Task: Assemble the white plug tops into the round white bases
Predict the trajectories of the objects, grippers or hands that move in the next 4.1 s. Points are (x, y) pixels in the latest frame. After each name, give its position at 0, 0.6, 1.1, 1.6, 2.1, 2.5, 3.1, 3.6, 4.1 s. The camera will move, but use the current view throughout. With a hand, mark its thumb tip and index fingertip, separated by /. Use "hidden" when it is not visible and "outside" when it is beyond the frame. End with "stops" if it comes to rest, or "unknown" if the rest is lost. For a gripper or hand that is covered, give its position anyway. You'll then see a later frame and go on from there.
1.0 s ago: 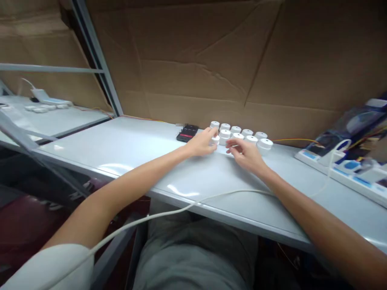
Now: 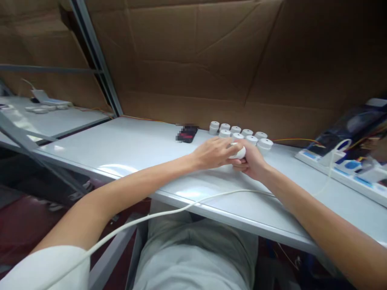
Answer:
round white plastic cap: (239, 151) (229, 141) (224, 155) (224, 157) (223, 156) (227, 159) (232, 161) (238, 163) (238, 163)
white plug top: (221, 143) (219, 138) (212, 137) (213, 142) (205, 128) stops
round white plastic cap: (215, 124) (215, 124) (215, 124) (215, 124) (215, 124) (216, 125) (224, 132) (237, 145) (231, 137)
white plug top: (213, 130) (213, 130) (213, 130) (213, 130) (213, 130) (216, 130) (221, 137) (230, 150) (217, 134)
left hand: (240, 162)/(237, 151) (220, 124)/(218, 136) (213, 142)/(211, 135) (215, 147)/(215, 140) (205, 135)/(206, 123) (212, 133)/(216, 122) (223, 160)/(231, 148) (239, 154)/(241, 132) (220, 122)/(224, 133)
right hand: (230, 140)/(236, 150) (225, 145)/(225, 138) (219, 159)/(215, 151) (220, 161)/(216, 155) (219, 161)/(216, 152) (226, 164)/(219, 159) (221, 150)/(223, 151) (237, 132)/(240, 148) (234, 142)/(229, 134)

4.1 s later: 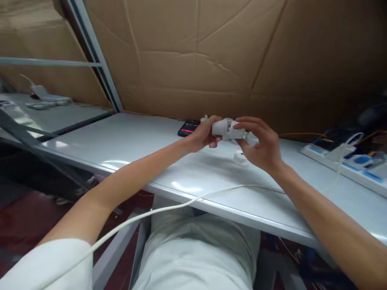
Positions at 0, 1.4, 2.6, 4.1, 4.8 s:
round white plastic cap: (236, 130) (228, 150) (251, 149) stops
white plug top: (221, 128) (205, 126) hidden hidden hidden
round white plastic cap: (228, 128) (228, 128) (244, 125) (224, 152) (229, 152)
white plug top: (227, 135) (227, 135) (231, 121) hidden hidden
left hand: (223, 115)/(227, 127) (204, 131)/(203, 121) (231, 101)/(227, 120) (215, 125)/(217, 124) (223, 137)/(229, 126)
right hand: (238, 136)/(233, 128) (222, 153)/(219, 147) (241, 129)/(247, 124) (223, 159)/(217, 151) (234, 157)/(224, 154)

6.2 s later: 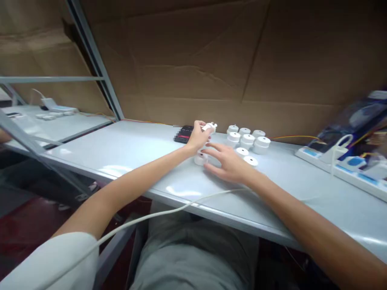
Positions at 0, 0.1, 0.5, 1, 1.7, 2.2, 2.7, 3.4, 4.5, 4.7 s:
round white plastic cap: (200, 160) (200, 159) (217, 154) (231, 156) (230, 160) (230, 160) (230, 160) hidden hidden hidden
white plug top: (209, 128) (209, 130) (209, 137) (209, 134) hidden hidden hidden hidden hidden hidden
round white plastic cap: (234, 136) (234, 136) (234, 136) (234, 136) (231, 141) (236, 139) (231, 132) (230, 155) (234, 157) (238, 159)
white plug top: (233, 143) (233, 143) (233, 143) hidden hidden (227, 138) (220, 130) (218, 139) (220, 130) hidden
left hand: (213, 129)/(206, 126) (213, 130)/(207, 126) (211, 142)/(210, 135) (206, 137)/(205, 134) (221, 148)/(222, 138) (232, 147)/(230, 134) (230, 119)/(221, 129) (221, 149)/(216, 140) (216, 136)/(223, 132) (222, 135)/(226, 128)
right hand: (206, 165)/(200, 156) (205, 167)/(199, 158) (217, 159)/(216, 153) (229, 158)/(229, 154) (229, 143)/(228, 139) (232, 127)/(230, 136) (221, 136)/(224, 126) (225, 161)/(220, 156) (231, 162)/(226, 157) (239, 167)/(228, 160)

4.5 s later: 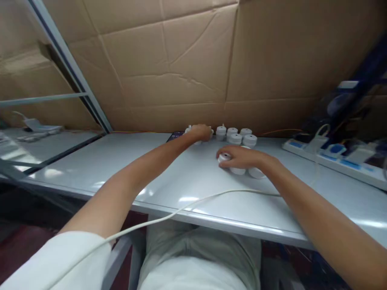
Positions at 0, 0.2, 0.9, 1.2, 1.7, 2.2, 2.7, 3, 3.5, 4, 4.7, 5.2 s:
round white plastic cap: (221, 130) (221, 130) (217, 143) (227, 140) (210, 154) (228, 164) stops
white plug top: (221, 137) (221, 137) (215, 146) (223, 142) (203, 132) (212, 138) hidden hidden hidden hidden hidden hidden
round white plastic cap: (235, 139) (235, 139) (235, 139) (235, 139) (235, 139) (236, 134) (236, 128) (227, 122) (223, 154) (229, 151) (229, 153) hidden
white plug top: hidden hidden hidden hidden hidden hidden (231, 129) (214, 119) (219, 124) hidden hidden hidden
round white plastic cap: (232, 131) (232, 131) (232, 131) (232, 131) (232, 131) (232, 131) (232, 131) (232, 131) (232, 131) (232, 131) (249, 123) (228, 143)
white plug top: hidden hidden hidden hidden hidden hidden hidden hidden (232, 137) (232, 137) (241, 125) (214, 113)
left hand: (205, 139)/(212, 134) (210, 137)/(214, 130) (217, 152)/(224, 135) (230, 148)/(224, 138) (203, 135)/(202, 129) (210, 142)/(210, 135) (240, 131)/(235, 124) (212, 104)/(211, 117) (222, 129)/(219, 123) (225, 140)/(226, 126) (247, 126)/(246, 116) (213, 108)/(209, 112)
right hand: (221, 164)/(216, 159) (230, 168)/(219, 162) (216, 138)/(218, 141) (224, 123)/(226, 139) (214, 158)/(204, 151) (231, 144)/(232, 138) (233, 113)/(234, 133) (227, 127)/(223, 126) (223, 153)/(216, 152) (228, 153)/(222, 151) (242, 106)/(232, 127) (220, 144)/(218, 133)

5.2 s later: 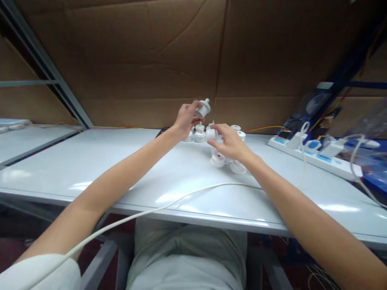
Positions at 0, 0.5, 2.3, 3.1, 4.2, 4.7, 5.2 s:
white plug top: (203, 108) (214, 130) hidden hidden hidden hidden hidden
round white plastic cap: (241, 135) hidden (238, 108) (244, 127) (248, 141) stops
white plug top: hidden hidden (230, 109) (229, 122) hidden (221, 131) (221, 131)
round white plastic cap: (235, 128) (235, 128) (235, 128) hidden (250, 115) (249, 105) (257, 142)
white plug top: hidden hidden (235, 134) hidden hidden (239, 105) (233, 120)
left hand: (202, 103)/(199, 107) (216, 137)/(212, 130) unknown
right hand: (210, 141)/(208, 129) (225, 149)/(214, 142) (230, 109)/(232, 109) (240, 130)/(243, 124) (241, 112)/(241, 116) (245, 106)/(245, 104) (252, 139)/(250, 135)

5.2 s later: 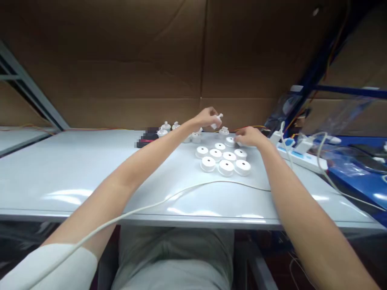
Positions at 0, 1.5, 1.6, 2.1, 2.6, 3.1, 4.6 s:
white plug top: (216, 121) (218, 134) stops
left hand: (220, 125)/(217, 117) (183, 165)/(185, 154) (178, 164)/(181, 155) (173, 163)/(179, 154) (177, 158)/(176, 152) (173, 152)/(171, 150) (180, 162)/(180, 152)
right hand: (236, 139)/(235, 135) (185, 159)/(176, 144) (189, 157)/(176, 142) (195, 155)/(191, 153) (196, 146)/(190, 143) (189, 155)/(183, 152) (183, 165)/(180, 146)

